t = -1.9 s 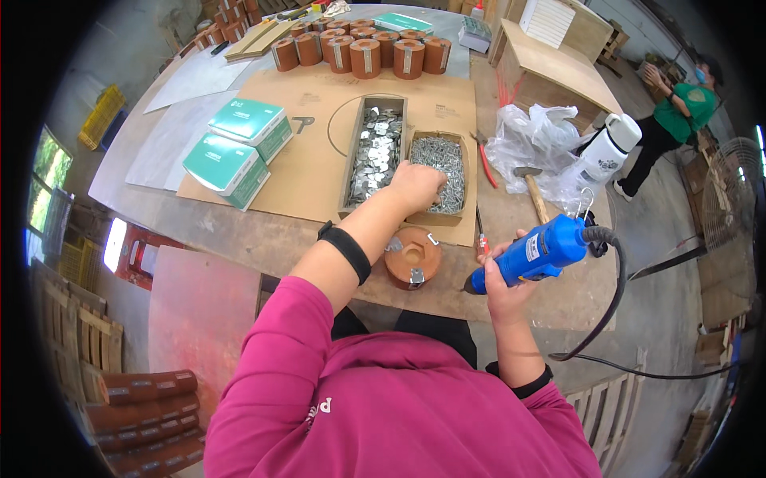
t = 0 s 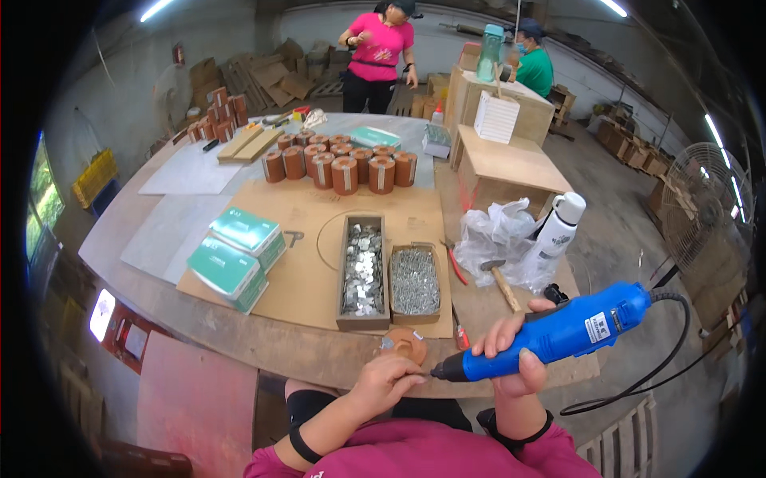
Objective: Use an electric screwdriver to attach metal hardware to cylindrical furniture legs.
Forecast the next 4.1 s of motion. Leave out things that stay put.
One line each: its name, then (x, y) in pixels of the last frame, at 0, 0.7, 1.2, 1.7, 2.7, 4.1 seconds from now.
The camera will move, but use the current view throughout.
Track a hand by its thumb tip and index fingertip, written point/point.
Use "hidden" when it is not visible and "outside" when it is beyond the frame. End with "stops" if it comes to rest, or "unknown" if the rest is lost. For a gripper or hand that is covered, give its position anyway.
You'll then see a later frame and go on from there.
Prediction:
blue electric screwdriver: (551, 337) (485, 301) (479, 295) (467, 287) (469, 292) (507, 329)
right hand: (527, 351)/(535, 292) (425, 327)/(453, 273) (418, 321)/(442, 278) (412, 318)/(431, 277) (417, 325)/(431, 275) (477, 335)/(498, 312)

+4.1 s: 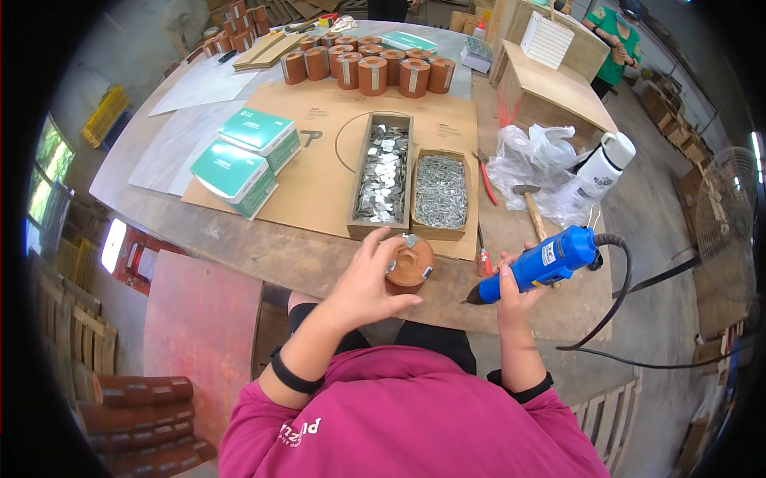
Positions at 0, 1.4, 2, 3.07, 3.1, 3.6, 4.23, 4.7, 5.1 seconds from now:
blue electric screwdriver: (536, 266) (540, 229) (504, 212) (541, 261) (539, 263) (533, 268) (519, 249) stops
left hand: (414, 300)/(410, 244) (423, 295)/(411, 247) (425, 293)/(413, 247) (398, 260)/(401, 245) (397, 259)/(401, 244) (423, 198)/(428, 187) (419, 213)/(413, 204) (365, 207)/(361, 193) (364, 203)/(359, 191)
right hand: (503, 267)/(529, 245) (510, 220)/(537, 179) (448, 214)/(486, 173) (516, 254)/(540, 232) (512, 257)/(535, 237) (499, 268)/(521, 251) (493, 258)/(510, 247) (494, 259)/(516, 245) (494, 260)/(517, 245)

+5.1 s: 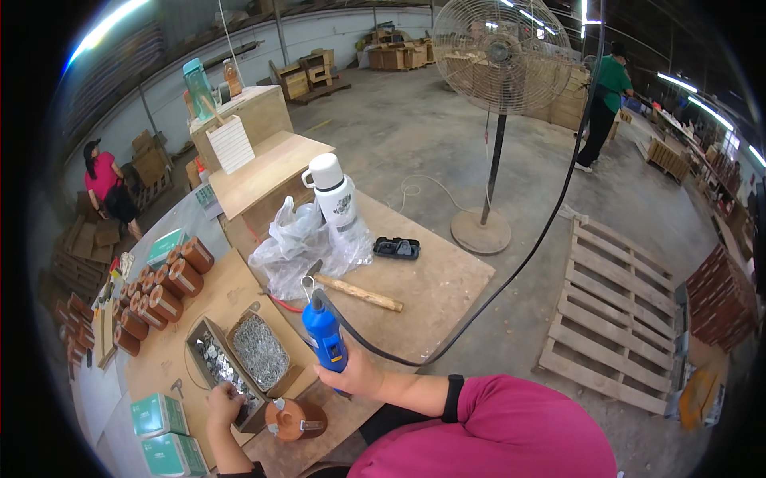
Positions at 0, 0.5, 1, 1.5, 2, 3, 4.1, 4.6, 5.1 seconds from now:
blue electric screwdriver: (326, 338) (354, 331) (348, 336) (346, 336) (347, 334) hidden (341, 333) (334, 335) (315, 352)
brown cylindrical furniture leg: (296, 419) (296, 419) (296, 419) (296, 419) (290, 415) (289, 419) (280, 426) stops
small metal plate: hidden (246, 385) (270, 402) (291, 409) (312, 414) (315, 418) (313, 417) (313, 417) hidden
small silver screw: hidden hidden hidden hidden hidden hidden hidden (225, 366) (293, 431)
left hand: (244, 401)/(233, 397) (242, 394)/(237, 384) (264, 416)/(256, 402) (303, 426)/(301, 420) (312, 424)/(290, 412) (316, 428)/(296, 421) (271, 367)/(269, 361) (228, 372)/(224, 368) (296, 429)/(286, 430)
right hand: (319, 369)/(321, 340) (335, 354)/(336, 330) (332, 354)/(331, 322) stops

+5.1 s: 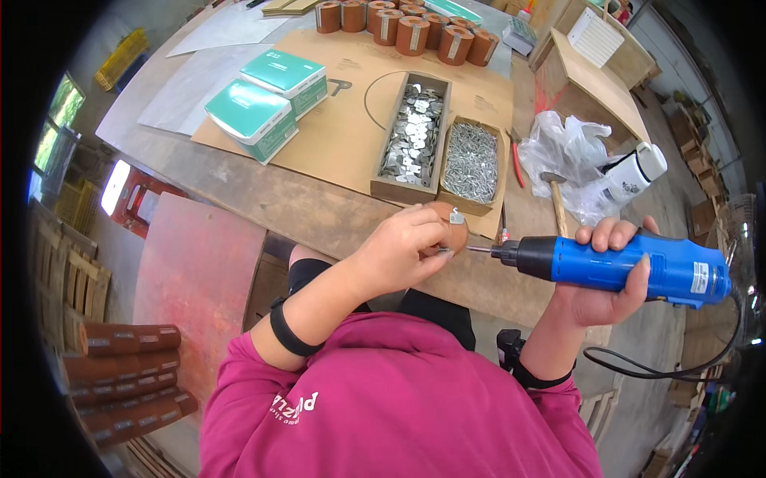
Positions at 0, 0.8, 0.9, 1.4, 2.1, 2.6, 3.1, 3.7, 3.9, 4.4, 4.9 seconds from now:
blue electric screwdriver: (610, 264) (602, 273) (602, 269) (586, 228) (575, 212) (568, 197) (565, 190) (565, 191) (587, 209) (575, 246) (558, 263)
left hand: (446, 251)/(443, 242) (444, 270)/(443, 263) (444, 268)/(444, 260) (434, 255)/(450, 240) (439, 270)/(449, 243) (450, 270)/(445, 233) (447, 263)/(440, 239) (447, 262)/(441, 237) (449, 262)/(441, 236) (444, 266)/(441, 221) (430, 267)/(405, 231)
right hand: (641, 264)/(647, 210) (609, 277)/(631, 204) (605, 274)/(630, 199) (530, 223)/(572, 160) (515, 210)/(556, 154) (496, 200)/(532, 148) (478, 198)/(523, 153) (499, 201)/(532, 148) (550, 212)/(577, 156) (552, 241)/(572, 218) (531, 256)/(558, 239)

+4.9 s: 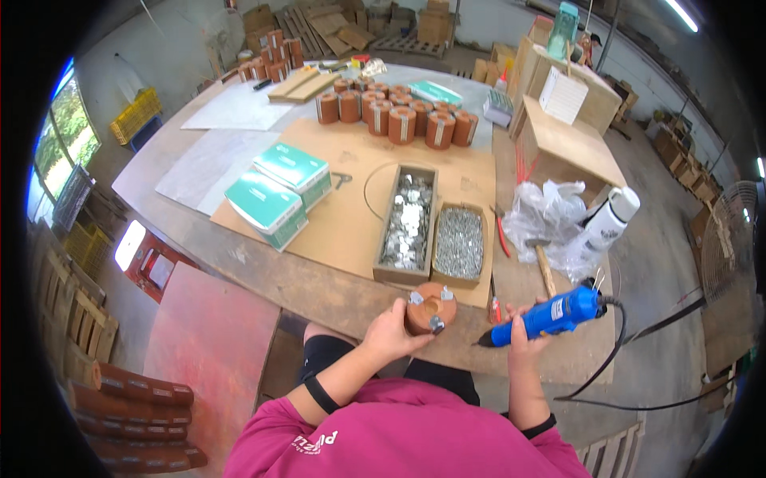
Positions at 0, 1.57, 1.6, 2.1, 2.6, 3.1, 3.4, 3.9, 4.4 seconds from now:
blue electric screwdriver: (542, 319) (543, 319) (543, 318) (536, 306) (533, 290) (530, 275) (528, 266) (515, 308) (512, 310)
brown cylindrical furniture leg: (430, 310) (417, 138) stops
brown cylindrical furniture leg: (109, 379) (109, 379) (109, 379) (109, 379) (109, 379) (106, 382) (110, 366) (338, 336) (428, 312)
left hand: (429, 338)/(405, 308) (417, 150)/(400, 129) (416, 149)/(399, 128) (343, 271)/(337, 245) (194, 354)/(181, 345) (117, 382)/(102, 380) (127, 370)/(111, 364) (346, 367)/(335, 341) (432, 339)/(415, 289)
right hand: (516, 317)/(540, 298) (517, 315)/(534, 305) (518, 315)/(536, 302) (521, 302)/(536, 286) (476, 266)/(478, 267) (477, 273)/(480, 278) (497, 274)/(499, 281) (513, 290)/(510, 298) (506, 298)/(507, 300)

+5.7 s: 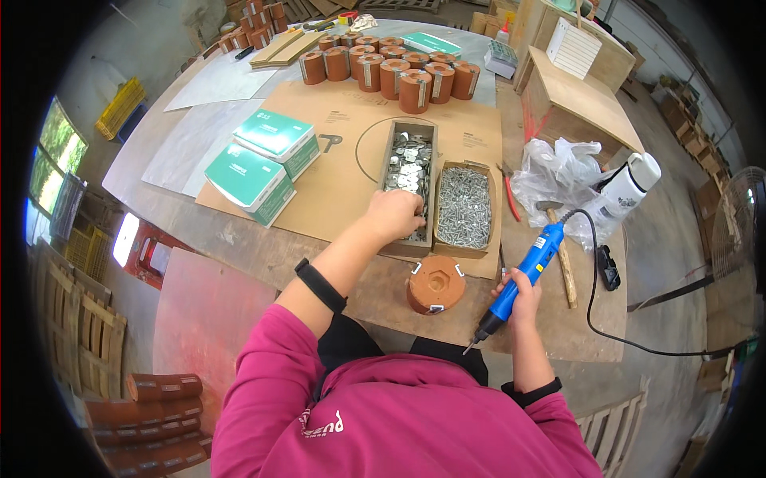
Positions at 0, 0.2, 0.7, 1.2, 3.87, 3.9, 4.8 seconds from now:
blue electric screwdriver: (519, 281) (520, 282) (519, 281) (521, 280) (521, 280) (521, 280) (585, 300)
small metal plate: hidden hidden hidden (418, 204) (438, 302) stops
left hand: (418, 221)/(416, 213) (418, 227)/(413, 217) (417, 237)/(416, 226) (419, 221)/(421, 214) (449, 232)/(451, 219) (449, 232)/(450, 220) (429, 320)/(430, 305)
right hand: (516, 269)/(515, 271) (515, 270)/(515, 271) (515, 269)/(516, 270) (516, 268)/(516, 269) (515, 268)/(515, 269) (516, 268)/(515, 269) (638, 292)/(624, 234)

